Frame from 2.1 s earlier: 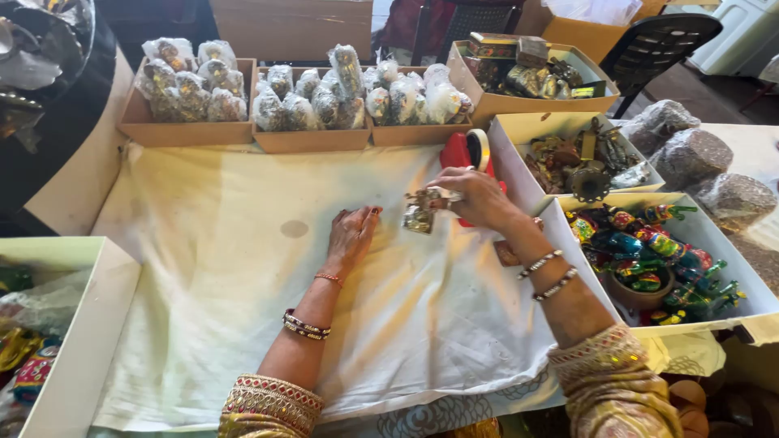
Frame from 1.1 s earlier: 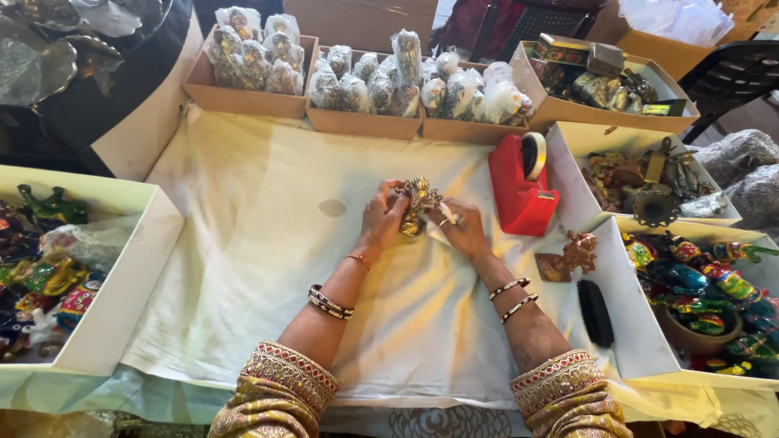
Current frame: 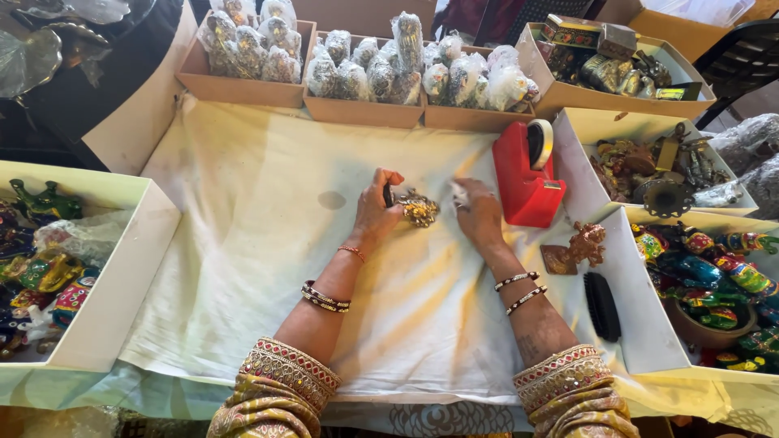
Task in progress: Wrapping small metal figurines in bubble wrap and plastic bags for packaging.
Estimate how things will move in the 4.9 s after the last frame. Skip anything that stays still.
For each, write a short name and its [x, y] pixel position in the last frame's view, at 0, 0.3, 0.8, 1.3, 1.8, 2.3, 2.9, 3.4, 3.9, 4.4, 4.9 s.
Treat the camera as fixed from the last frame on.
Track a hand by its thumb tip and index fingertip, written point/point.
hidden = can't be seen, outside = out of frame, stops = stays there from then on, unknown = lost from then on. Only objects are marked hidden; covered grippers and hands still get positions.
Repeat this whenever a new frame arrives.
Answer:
small brass figurine: [415, 208] [402, 194] [427, 213] [429, 214] [431, 211] [426, 211] [424, 212] [425, 211] [406, 190] [422, 201] [414, 207]
white wiping cloth: [459, 195] [411, 202] [458, 189] [457, 193] [449, 185] [435, 185] [442, 182] [441, 181] [445, 193] [444, 196] [421, 189]
left hand: [397, 203]/[395, 180] [414, 206]/[400, 172] [419, 219]/[413, 190] [417, 218]/[410, 187] [418, 218]/[413, 191] [417, 215]/[411, 188] [418, 215]/[409, 195] [426, 227]/[414, 195] [391, 184]/[381, 186] [418, 205]/[402, 190] [423, 217]/[407, 190]
right hand: [457, 201]/[457, 179] [412, 208]/[419, 183] [470, 186]/[478, 183] [473, 201]/[474, 190] [457, 195]/[467, 190] [453, 206]/[449, 190] [451, 198]/[452, 186] [445, 195]/[447, 187] [457, 185]/[464, 178] [449, 201]/[449, 190] [434, 207]/[426, 189]

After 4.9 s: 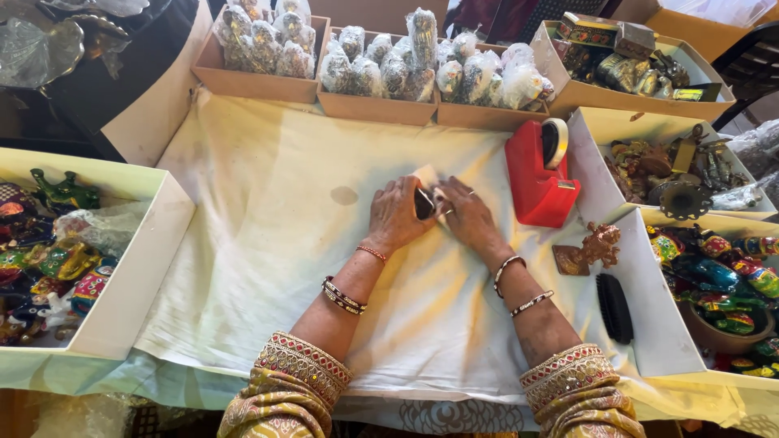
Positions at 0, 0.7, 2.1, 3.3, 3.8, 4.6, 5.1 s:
small brass figurine: [425, 203] [429, 192] [423, 194] [440, 198] [441, 198] [424, 203] [424, 204]
white wiping cloth: [432, 186] [453, 212] [442, 194] [469, 195] [468, 196] [440, 203] [439, 200]
left hand: [434, 213]/[419, 186] [413, 179]/[406, 185] [427, 208]/[418, 176] [431, 218]/[427, 176] stops
right hand: [444, 204]/[437, 185] [457, 187]/[463, 173] [455, 201]/[439, 178] [480, 199]/[468, 187] [478, 207]/[466, 188] [458, 208]/[435, 191] [460, 205]/[438, 191]

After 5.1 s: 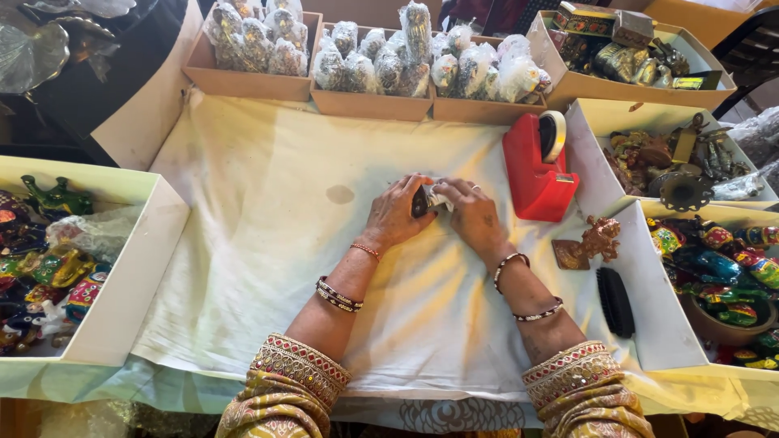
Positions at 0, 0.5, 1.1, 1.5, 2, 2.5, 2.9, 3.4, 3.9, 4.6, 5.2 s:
small brass figurine: [422, 202] [439, 203] [413, 195] [430, 199] [424, 200] [422, 200] [438, 199] [439, 198] [432, 200] [440, 197] [443, 200]
white wiping cloth: [438, 198] [472, 185] [428, 189] [448, 177] [437, 197] [434, 198] [466, 183] [466, 187] [454, 195] [464, 192] [473, 194]
left hand: [434, 216]/[427, 182] [414, 185]/[413, 184] [419, 189]/[416, 181] [438, 211]/[424, 179] [437, 217]/[426, 176] stops
right hand: [459, 203]/[437, 189] [477, 191]/[471, 175] [447, 203]/[434, 190] [466, 198]/[447, 171] [456, 206]/[435, 189] [452, 210]/[435, 186] [479, 195]/[469, 170] [472, 192]/[468, 178] [471, 200]/[456, 180] [476, 196]/[463, 178] [478, 198]/[473, 183]

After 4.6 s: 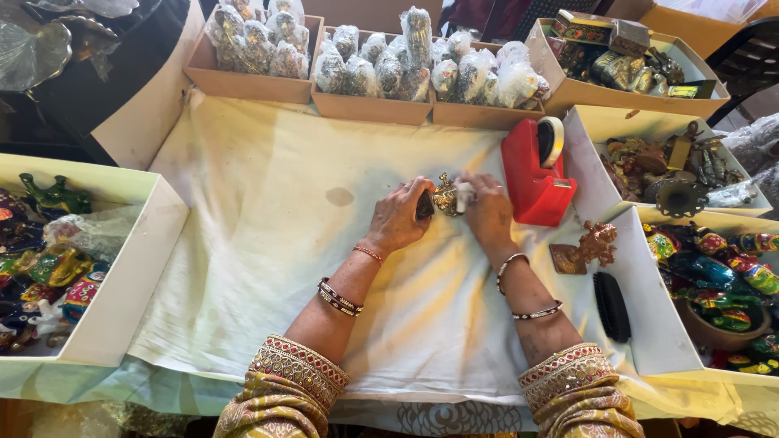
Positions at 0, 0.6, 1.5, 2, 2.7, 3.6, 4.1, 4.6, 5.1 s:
white wiping cloth: [464, 193] [473, 196] [448, 197] [446, 197] [446, 197] [451, 182] [465, 179] [448, 187] [469, 185]
right hand: [476, 198]/[463, 179] [478, 199]/[472, 185] [468, 204]/[455, 185] [462, 205]/[450, 185] [455, 202]/[444, 186] [464, 200]/[453, 181] [484, 197]/[473, 173] [465, 212]/[446, 190] [480, 197]/[472, 177]

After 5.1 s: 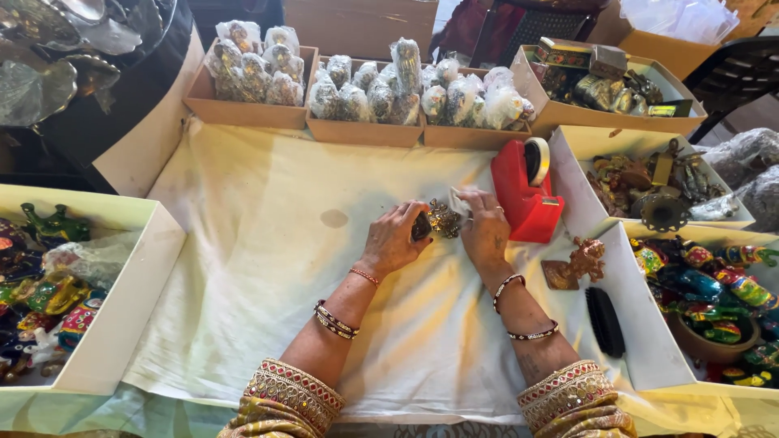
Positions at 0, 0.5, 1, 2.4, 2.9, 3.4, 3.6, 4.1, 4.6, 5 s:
small brass figurine: [437, 221] [436, 224] [435, 222] [419, 226] [426, 223] [430, 221] [423, 224] [421, 224] [421, 221] [434, 218]
white wiping cloth: [460, 202] [454, 204] [457, 209] [431, 211] [445, 207] [448, 209] [433, 219] [431, 216] [436, 211] [459, 206]
right hand: [471, 214]/[463, 194] [470, 223]/[459, 199] [472, 222]/[460, 207] [447, 232]/[427, 212] [462, 221]/[448, 204] [465, 218]/[454, 203] [445, 227]/[427, 209] [444, 231]/[426, 208] [455, 228]/[436, 206] [472, 220]/[463, 199]

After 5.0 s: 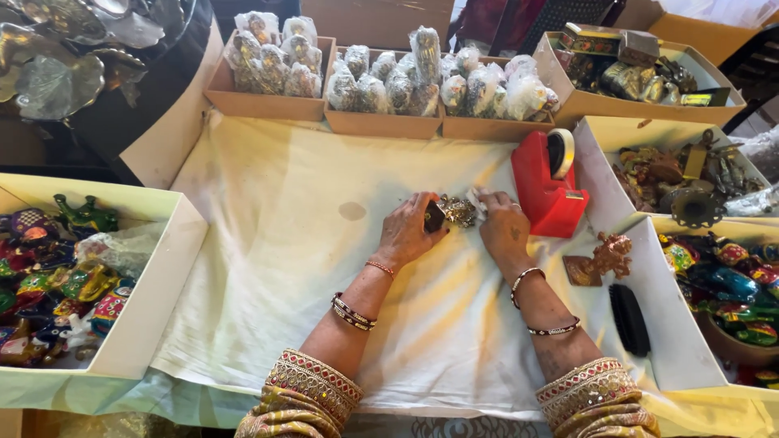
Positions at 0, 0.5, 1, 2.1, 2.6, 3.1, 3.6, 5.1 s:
small brass figurine: [450, 212] [452, 210] [449, 206] [443, 205] [430, 202] stops
white wiping cloth: [476, 200] [477, 203] [479, 206] [514, 202] stops
left hand: [446, 231]/[434, 200] [447, 229]/[436, 200] [444, 229]/[434, 197] [441, 224]/[441, 182] [429, 211]/[419, 181] [426, 218]/[422, 181] [435, 226]/[408, 193] outside
right hand: [490, 214]/[481, 192] [490, 212]/[480, 195] [486, 211]/[479, 203] [458, 202]/[459, 194] [466, 203]/[472, 191] [433, 233]/[440, 213] [449, 213]/[454, 208] [481, 225]/[483, 211]

